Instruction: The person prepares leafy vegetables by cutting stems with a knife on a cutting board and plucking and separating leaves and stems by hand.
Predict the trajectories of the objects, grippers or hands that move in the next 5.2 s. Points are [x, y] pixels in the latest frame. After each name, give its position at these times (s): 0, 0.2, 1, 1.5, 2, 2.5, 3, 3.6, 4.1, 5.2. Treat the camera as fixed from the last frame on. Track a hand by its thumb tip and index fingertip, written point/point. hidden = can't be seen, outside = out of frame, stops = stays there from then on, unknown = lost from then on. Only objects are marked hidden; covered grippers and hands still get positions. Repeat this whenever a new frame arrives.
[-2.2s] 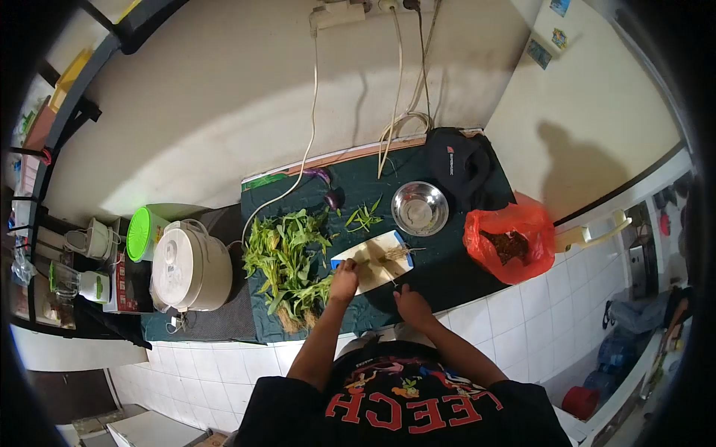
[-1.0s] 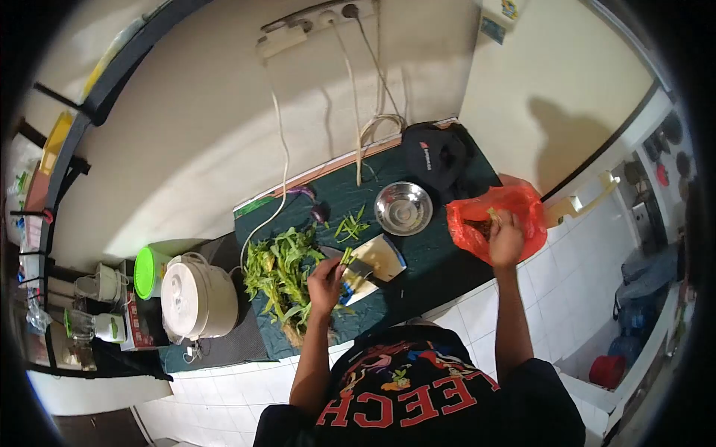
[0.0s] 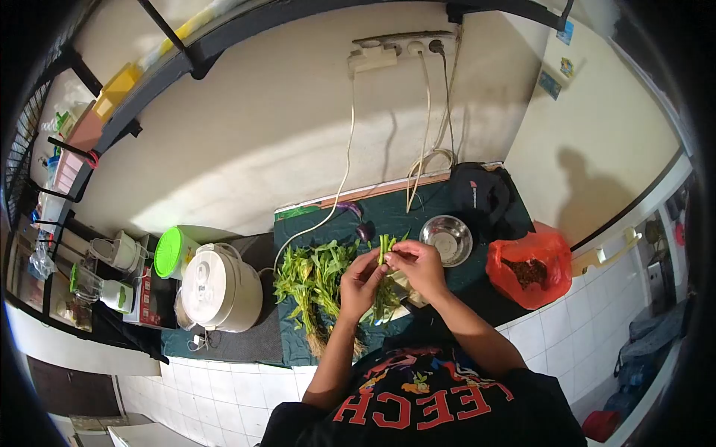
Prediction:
handful of leafy green stalks: [383, 274] [382, 275] [374, 267] [379, 278] [372, 279] [378, 274] [340, 298] [361, 285] [363, 286] [371, 284]
long green stalk with leaves: hidden hidden hidden hidden hidden hidden [406, 217] [389, 239] [392, 236] [377, 256]
left hand: [384, 269]/[380, 250] [380, 267]/[378, 249] [374, 257]/[373, 249] [376, 273]/[371, 265] [359, 261]/[361, 253] [367, 261]/[371, 253] [337, 258]/[341, 261] [389, 269]/[378, 258] [383, 269]/[374, 263] [377, 274]/[376, 274]
right hand: [389, 256]/[390, 250] [390, 255]/[388, 251] [378, 255]/[381, 248] [386, 272]/[389, 268] [390, 251]/[391, 241] [378, 265]/[379, 258] [406, 225]/[403, 219] [395, 249]/[395, 246] [396, 247]/[397, 244] [381, 267]/[381, 263]

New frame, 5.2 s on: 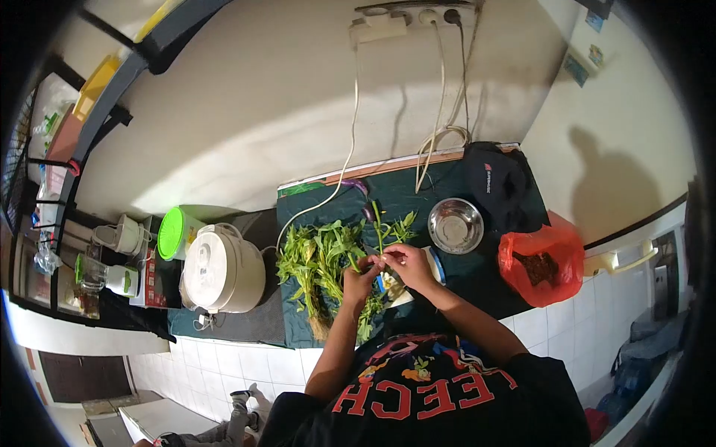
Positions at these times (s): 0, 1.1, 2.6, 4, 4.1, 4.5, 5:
handful of leafy green stalks: [374, 274] [362, 280] [358, 285] [354, 280] [352, 282] [355, 283] [360, 275]
left hand: [381, 263]/[380, 262] [371, 256]/[371, 256] [365, 263]/[364, 264] [360, 261]/[359, 262] [356, 263]/[355, 264] [355, 261]/[356, 266] [379, 265]/[369, 264]
right hand: [385, 257]/[385, 252] [389, 239]/[387, 231] [414, 241]/[411, 237] [402, 227]/[406, 225] [401, 227]/[405, 225] [405, 217]/[405, 215] [398, 239]/[401, 241]

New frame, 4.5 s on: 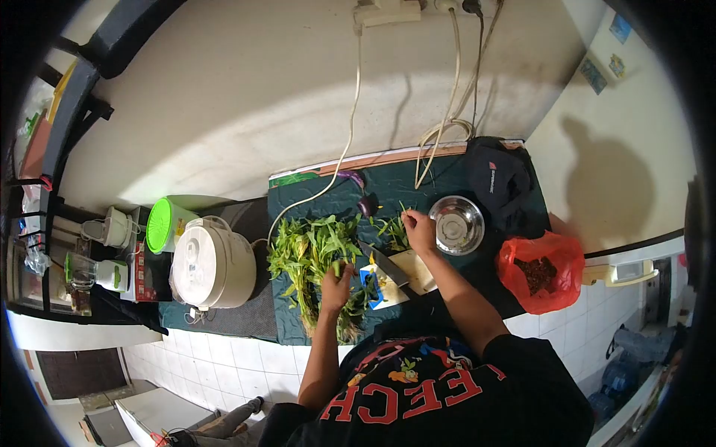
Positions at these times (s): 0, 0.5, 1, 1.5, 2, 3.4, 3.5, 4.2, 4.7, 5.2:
kitchen knife with black handle: [393, 272] [393, 272] [393, 272] [393, 272] [393, 272] [393, 272] [393, 272] [410, 292] hidden hidden
handful of leafy green stalks: [350, 286] [354, 274] [360, 270] [357, 293] [357, 266] [339, 304] [335, 306] [348, 312] [361, 313] [361, 304]
left hand: [351, 263]/[352, 268] [375, 264]/[364, 263] [384, 253]/[376, 251] [385, 288]/[380, 276] [378, 247]/[373, 243] [336, 279]/[338, 277] [332, 283]/[333, 281] [351, 297]/[352, 293] [366, 304]/[364, 299] [374, 300]/[372, 297]
right hand: [404, 216]/[405, 214] [394, 236]/[398, 238] [404, 230]/[412, 235] [407, 243]/[414, 246] [414, 257]/[419, 259] [400, 255]/[403, 249] [404, 281]/[409, 272] [442, 319]/[443, 310] [403, 303]/[404, 290] [398, 295]/[400, 290]

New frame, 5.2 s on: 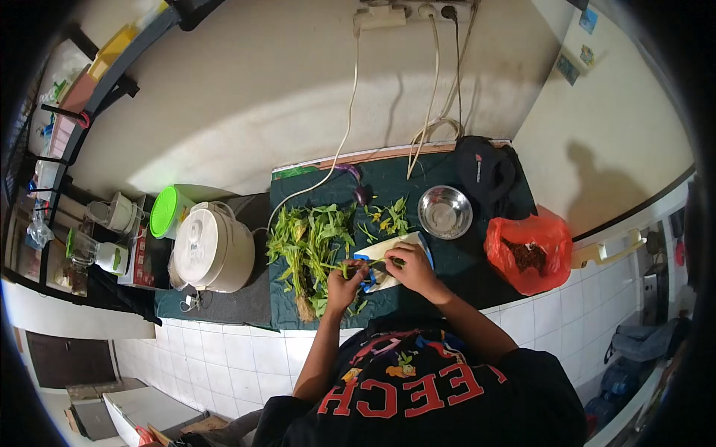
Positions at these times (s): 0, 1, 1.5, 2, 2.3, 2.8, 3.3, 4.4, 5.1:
kitchen knife with black handle: hidden hidden [398, 275] [414, 281] [441, 291] [402, 281] [419, 265] [421, 279] [420, 252]
handful of leafy green stalks: [354, 272] [353, 275] [351, 281] [359, 286] [361, 286] [361, 289] [365, 282] [356, 256] [354, 273]
left hand: [366, 269]/[364, 267] [365, 267]/[365, 268] [368, 279]/[363, 276] [379, 277]/[372, 276] [379, 274]/[373, 271] [384, 280]/[377, 276] [389, 270]/[383, 267] [366, 239]/[356, 230] [345, 244]/[356, 237]
right hand: [389, 262]/[390, 258] [374, 272]/[373, 270] [400, 266]/[399, 264] [437, 303]/[444, 297] [447, 315]/[453, 322] [408, 300]/[417, 304] [424, 284]/[423, 296] [432, 306]/[436, 309] [437, 286]/[443, 273]

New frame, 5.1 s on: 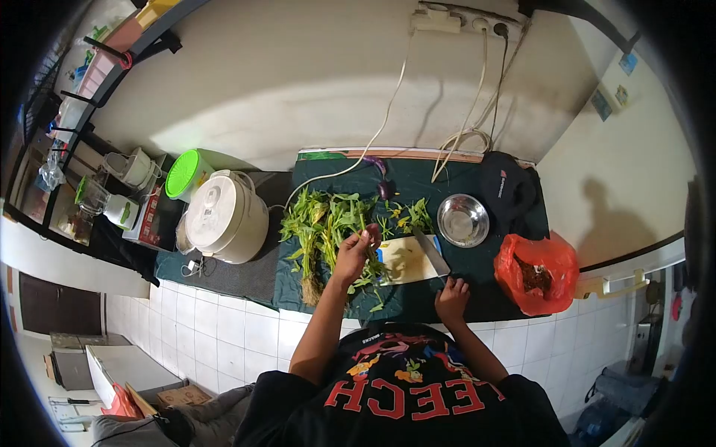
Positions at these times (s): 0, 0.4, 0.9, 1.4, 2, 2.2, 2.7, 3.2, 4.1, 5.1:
handful of leafy green stalks: [368, 263] [376, 267] [352, 248] [374, 258] [371, 252] [371, 247] [370, 247] [379, 249] stops
short leafy green sprig: hidden hidden [407, 239] [401, 250] [420, 230] [421, 218] hidden hidden hidden hidden
left hand: [365, 232]/[376, 228] [379, 241]/[391, 237] [334, 217]/[345, 222] [398, 249]/[393, 235] [373, 238]/[369, 230] [373, 236]/[369, 230] [371, 234]/[372, 231] [380, 242]/[376, 236] [374, 230]/[369, 234] [369, 236]/[367, 233]
right hand: [444, 291]/[452, 280] [385, 259]/[388, 247] [415, 228]/[414, 223] [408, 240]/[408, 238] [423, 227]/[421, 225] [427, 212]/[426, 208] [378, 244]/[380, 235] [385, 243]/[386, 239] [391, 239]/[392, 231] [414, 211]/[415, 201]

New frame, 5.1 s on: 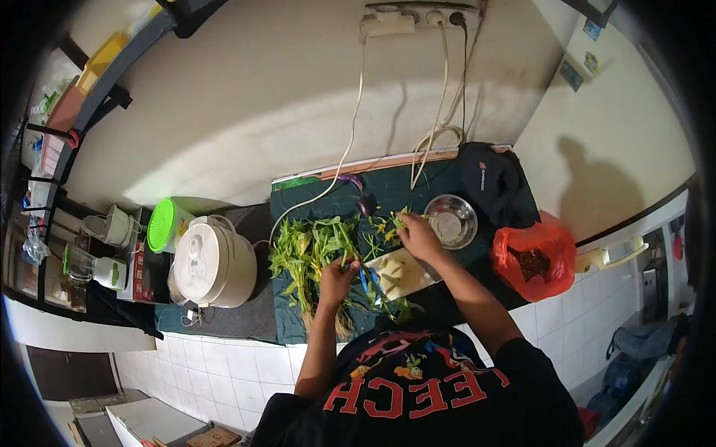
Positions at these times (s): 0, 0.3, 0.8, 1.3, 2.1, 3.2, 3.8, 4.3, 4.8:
right hand: [399, 227]/[398, 216] [371, 269]/[371, 263] [384, 252]/[383, 249] [380, 260]/[378, 252] [385, 247]/[384, 243] [373, 276]/[371, 272] [391, 246]/[391, 244] [395, 224]/[397, 220] [379, 277]/[377, 270]

